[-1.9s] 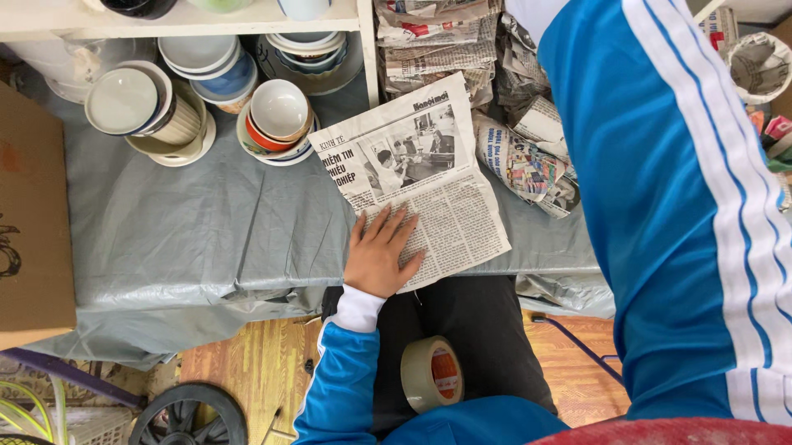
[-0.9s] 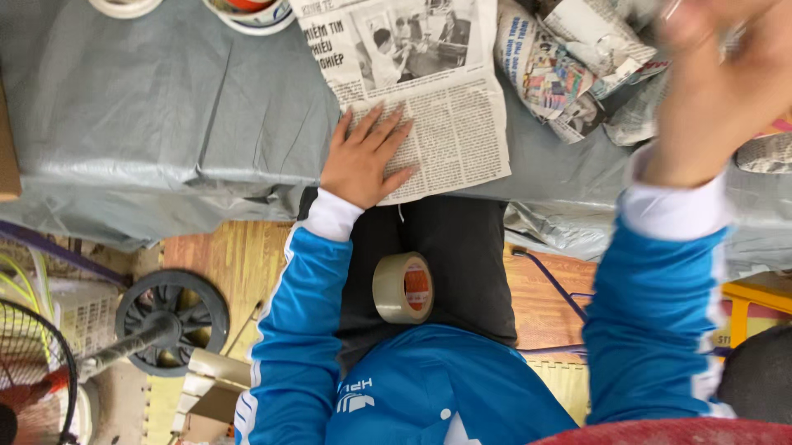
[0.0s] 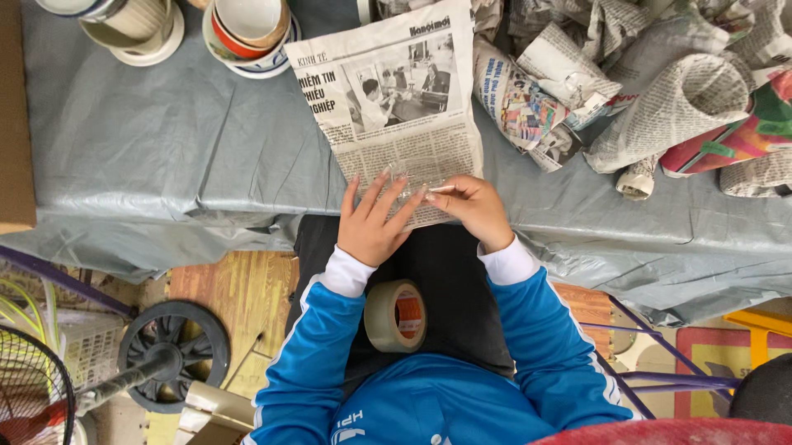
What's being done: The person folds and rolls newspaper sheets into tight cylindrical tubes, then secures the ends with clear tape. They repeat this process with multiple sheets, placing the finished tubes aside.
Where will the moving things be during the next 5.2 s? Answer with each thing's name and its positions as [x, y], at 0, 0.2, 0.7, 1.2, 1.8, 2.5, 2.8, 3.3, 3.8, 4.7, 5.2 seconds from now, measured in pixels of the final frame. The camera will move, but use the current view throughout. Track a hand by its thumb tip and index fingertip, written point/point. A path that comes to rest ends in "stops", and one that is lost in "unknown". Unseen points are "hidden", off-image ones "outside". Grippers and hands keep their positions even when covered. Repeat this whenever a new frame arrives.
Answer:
newspaper sheet with black-and-white photo: [390, 114] [392, 107] [388, 111] [388, 138] [398, 149] [403, 147] [392, 144] [417, 154] [423, 173] [425, 171] [425, 184]
clear drinking glass: [415, 198] [422, 193] [419, 187] [415, 173] [413, 169] hidden hidden hidden hidden hidden hidden
left hand: [404, 227]/[421, 192] [409, 208]/[408, 171] [417, 227]/[407, 173] [405, 211]/[391, 174] [398, 194]/[397, 165] [390, 169]/[396, 154] [402, 207]/[373, 169] [414, 213]/[405, 164] [418, 225]/[410, 182] [415, 233]/[410, 171] [428, 222]/[402, 163]
right hand: [434, 197]/[433, 193] [440, 216]/[438, 188] [443, 205]/[441, 200] [446, 187]/[451, 186] [448, 273]/[450, 260] [425, 194]/[406, 149] [430, 194]/[398, 141] [448, 212]/[433, 149] [502, 208]/[499, 196] [441, 247]/[427, 207] [443, 230]/[425, 173]

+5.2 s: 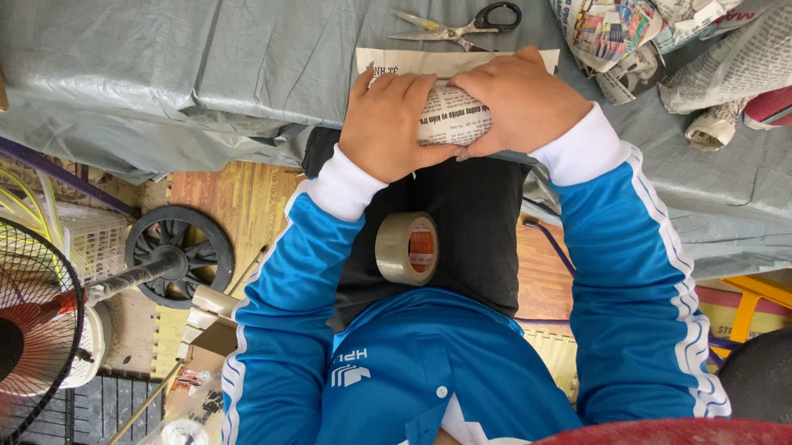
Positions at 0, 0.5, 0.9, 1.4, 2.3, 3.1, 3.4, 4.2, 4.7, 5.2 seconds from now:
newspaper sheet with black-and-white photo: [454, 105] [455, 92] [453, 81] [477, 138] [499, 128] [487, 94] [484, 103] [486, 106] [487, 83] [468, 80]
left hand: [453, 151]/[433, 75] [439, 136]/[436, 58] [445, 124]/[435, 29] [451, 131]/[467, 101] [445, 169]/[439, 89] [457, 146]/[454, 51] [456, 102]/[455, 59] [466, 88]/[448, 73] [438, 54]/[450, 43] [435, 59]/[453, 43]
right hand: [468, 161]/[457, 91] [476, 146]/[470, 49] [463, 124]/[462, 47] [470, 167]/[489, 120] [519, 127]/[509, 113] [476, 140]/[517, 95] [474, 129]/[479, 117] [502, 125]/[544, 109] [437, 136]/[463, 72] [440, 129]/[458, 60]

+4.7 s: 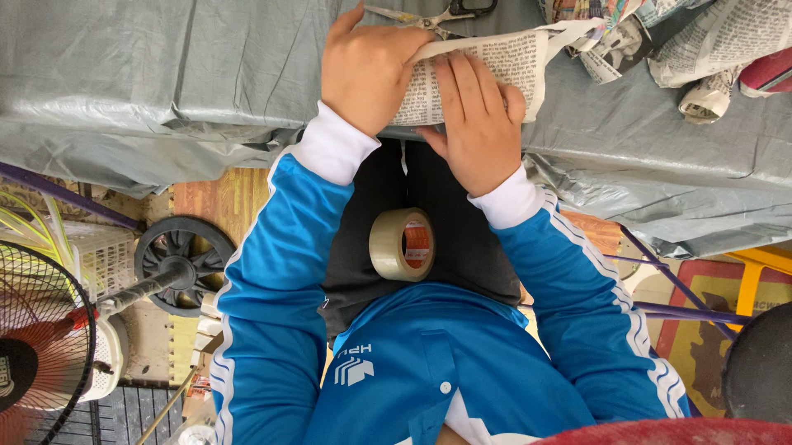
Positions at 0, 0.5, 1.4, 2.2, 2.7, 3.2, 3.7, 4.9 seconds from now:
newspaper sheet with black-and-white photo: [470, 72] [450, 70] [451, 67] [440, 74] [446, 68] [455, 58] [452, 55] [504, 219]
left hand: [418, 46]/[429, 33] [414, 52]/[431, 33] [425, 64]/[428, 55] [417, 100]/[426, 83] [423, 110]/[433, 88] [456, 114]/[435, 27] [441, 66]/[436, 28] [469, 261]/[435, 177]
right hand: [425, 129]/[444, 62] [428, 122]/[438, 50] [435, 126]/[453, 47] [454, 116]/[424, 21] [460, 116]/[452, 37] [463, 97]/[458, 48] [479, 66]/[464, 47] [505, 233]/[526, 204]

